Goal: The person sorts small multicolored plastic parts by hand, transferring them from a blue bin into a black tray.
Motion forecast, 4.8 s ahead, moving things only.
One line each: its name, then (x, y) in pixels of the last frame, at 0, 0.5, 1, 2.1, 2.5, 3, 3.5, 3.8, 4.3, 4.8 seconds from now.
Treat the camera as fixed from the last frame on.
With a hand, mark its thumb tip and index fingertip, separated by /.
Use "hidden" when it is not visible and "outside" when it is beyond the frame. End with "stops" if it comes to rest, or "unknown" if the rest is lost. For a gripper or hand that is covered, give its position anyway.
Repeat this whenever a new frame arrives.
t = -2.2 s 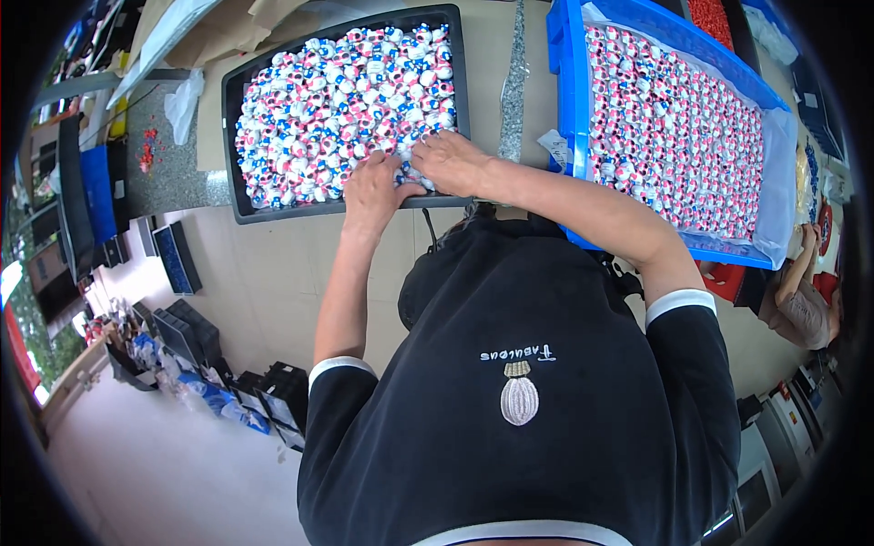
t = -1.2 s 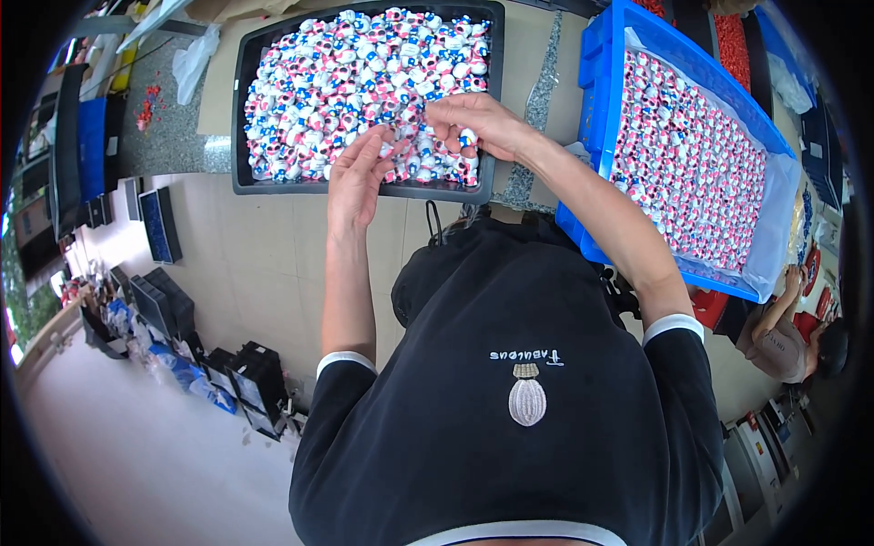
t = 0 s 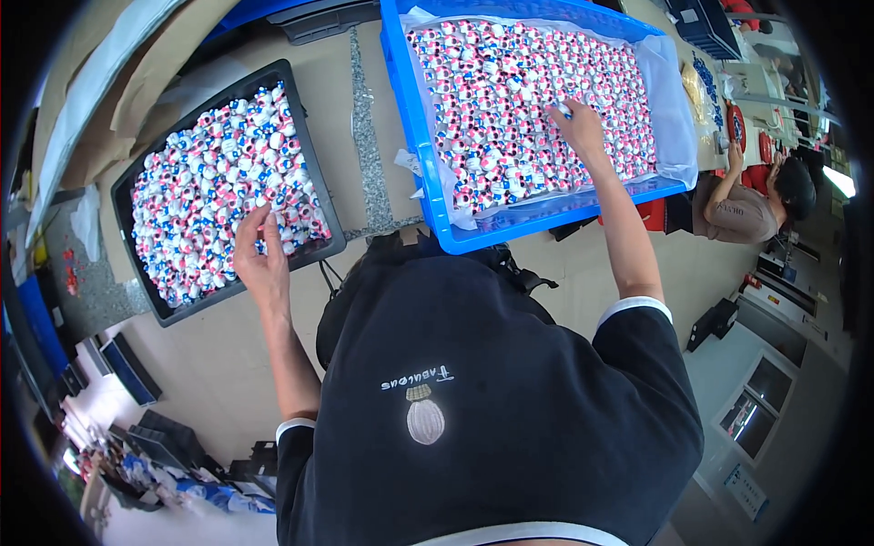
handful of white, pink and blue plastic parts: hidden hidden hidden (303, 193) (284, 184) (273, 189) (265, 193) (277, 182) (260, 119) (306, 127)
left hand: (269, 216)/(267, 206) (239, 219)/(215, 210) (235, 215)/(225, 202) (234, 218)/(224, 206) (237, 219)/(220, 204) (228, 219)/(214, 206) (268, 204)/(240, 186) (222, 159)/(200, 158) (227, 143)/(220, 135) (252, 141)/(241, 136)
right hand: (549, 110)/(565, 107) (563, 122)/(574, 116) (279, 138)/(279, 113) (311, 213)/(317, 182) (265, 170)/(261, 190) (242, 212)/(236, 192) (243, 170)/(240, 184) (254, 166)/(254, 175) (238, 136)/(253, 127) (291, 92)/(286, 114)

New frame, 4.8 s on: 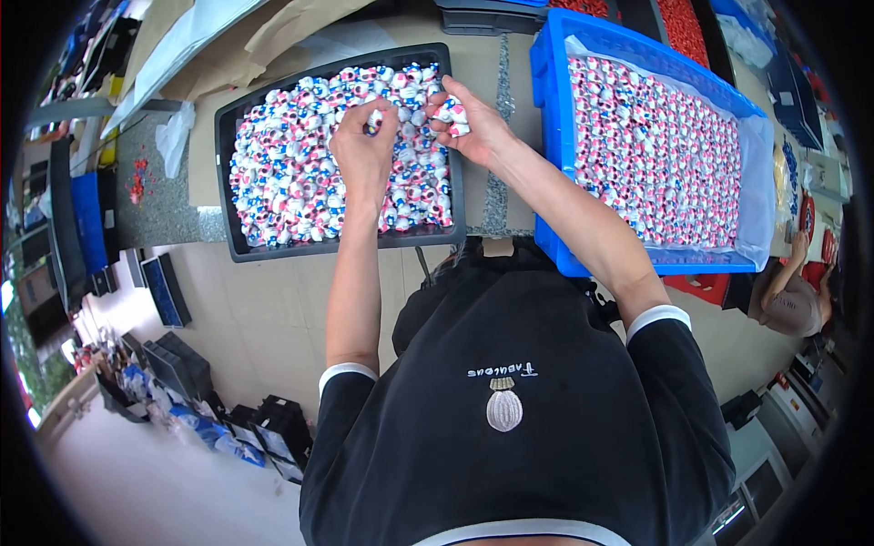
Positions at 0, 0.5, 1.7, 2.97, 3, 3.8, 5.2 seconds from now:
handful of white, pink and blue plastic parts: (452, 116) (500, 125) (680, 201) hidden hidden hidden hidden
left hand: (394, 112)/(383, 104) (401, 84)/(393, 67) (622, 174)/(628, 145) (372, 159)/(362, 142) (377, 157)/(367, 140) (371, 156)/(364, 146) (383, 164)/(406, 158)
right hand: (446, 78)/(434, 98) (509, 86)/(479, 110) (688, 187)/(679, 180) (434, 144)/(423, 137) (423, 141)/(413, 137) (421, 135)/(416, 130) (420, 189)/(418, 156)

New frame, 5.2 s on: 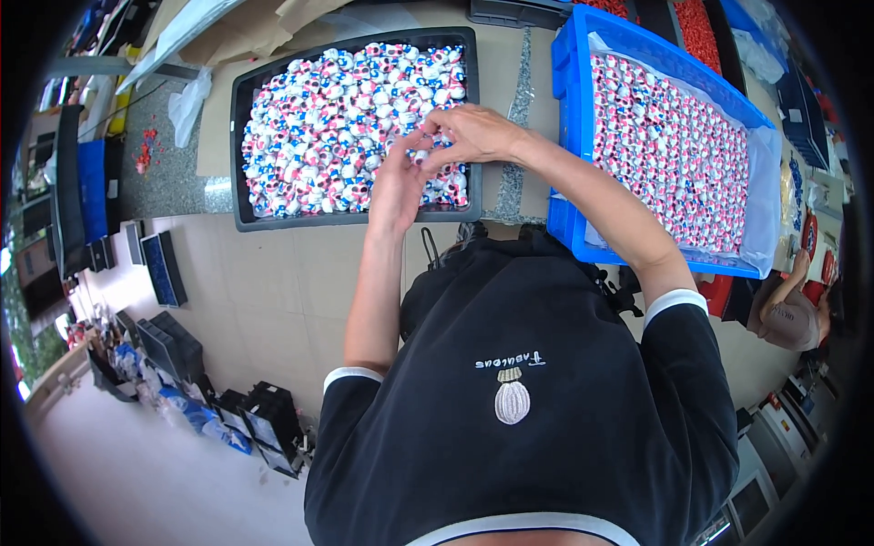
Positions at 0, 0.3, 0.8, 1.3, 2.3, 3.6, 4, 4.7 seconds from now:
handful of white, pink and blue plastic parts: (437, 142) (472, 107) (559, 149) (697, 181) hidden hidden hidden hidden
left hand: (403, 135)/(426, 134) (446, 158)/(431, 139) (536, 176)/(526, 122) (488, 162)/(480, 152) (584, 112)/(546, 86) (576, 112)/(539, 97) (571, 116)/(540, 97) (578, 116)/(544, 107)
right hand: (437, 165)/(437, 134) (444, 112)/(441, 114) (557, 102)/(537, 122) (691, 176)/(698, 173) (586, 103)/(588, 81) (590, 74)/(604, 72) (637, 90)/(629, 75) (647, 88)/(642, 72)

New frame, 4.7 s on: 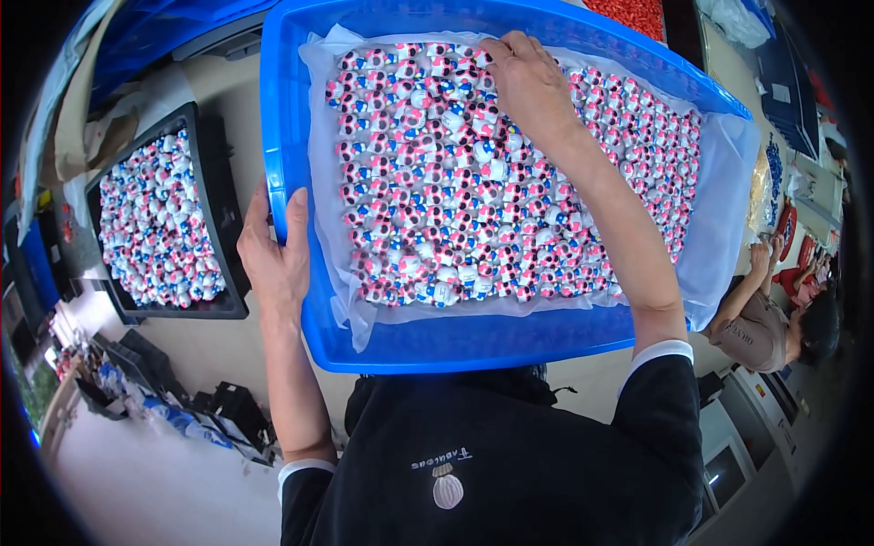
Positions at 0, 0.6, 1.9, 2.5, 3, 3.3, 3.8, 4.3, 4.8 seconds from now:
left hand: (300, 190)/(276, 177) (348, 67)/(362, 41) (332, 26)/(350, 21) (326, 27)/(344, 22) (324, 29)/(342, 25) (322, 33)/(340, 27) (314, 46)/(336, 35) (327, 82)/(331, 73) (321, 84)/(322, 77)
right hand: (499, 67)/(488, 42) (485, 61)/(497, 33) (368, 95)/(369, 75) (414, 81)/(421, 60) (440, 80)/(457, 58) (450, 70)/(478, 63) (480, 72)/(509, 68) (527, 92)/(554, 85) (551, 95)/(574, 89)

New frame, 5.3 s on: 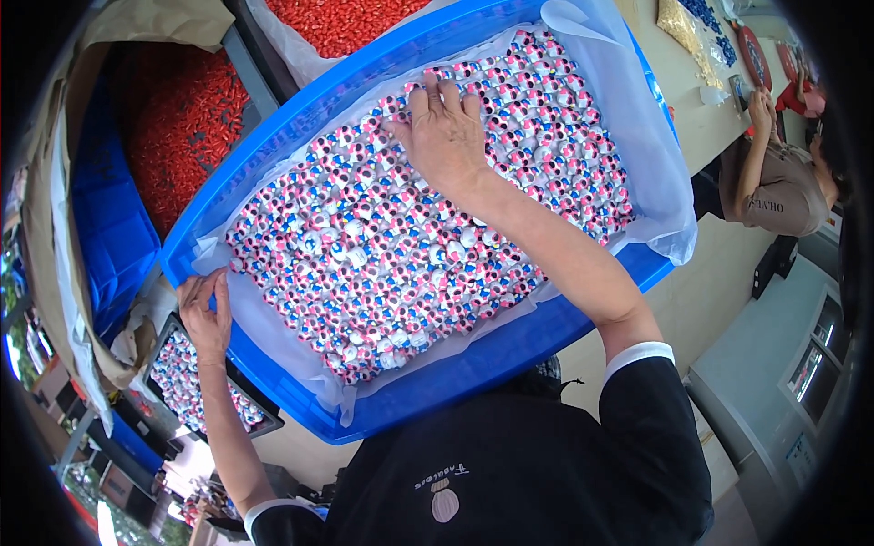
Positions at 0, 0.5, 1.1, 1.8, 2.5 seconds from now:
right hand: (391, 126)/(417, 98) (413, 107)/(457, 81) (433, 79)/(486, 65) (462, 44)/(509, 39) (498, 67)/(524, 50)

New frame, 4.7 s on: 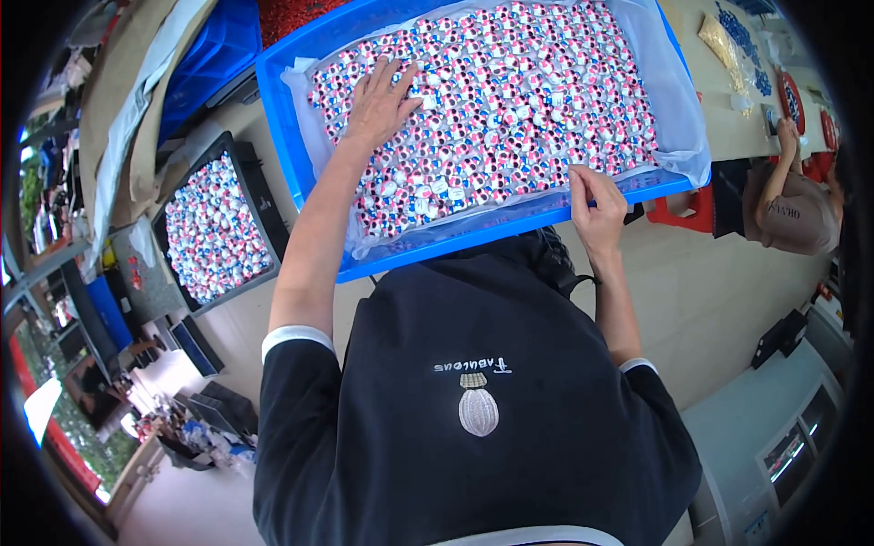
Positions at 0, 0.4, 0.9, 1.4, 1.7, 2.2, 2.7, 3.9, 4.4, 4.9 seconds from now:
few white, pink and blue plastic parts: hidden hidden hidden hidden hidden hidden hidden (500, 115) (467, 115) (478, 124)
few white, pink and blue plastic parts: hidden hidden hidden hidden hidden hidden hidden (553, 111) (566, 77) (561, 78)
right hand: (574, 172)/(576, 168) (565, 167)/(568, 163) (565, 166)/(567, 161) (566, 169)/(567, 165) (560, 168)/(564, 165) (556, 164)/(559, 156) (558, 100)/(552, 85) (547, 122)/(550, 110) (547, 80)/(544, 87) (560, 82)/(551, 81)

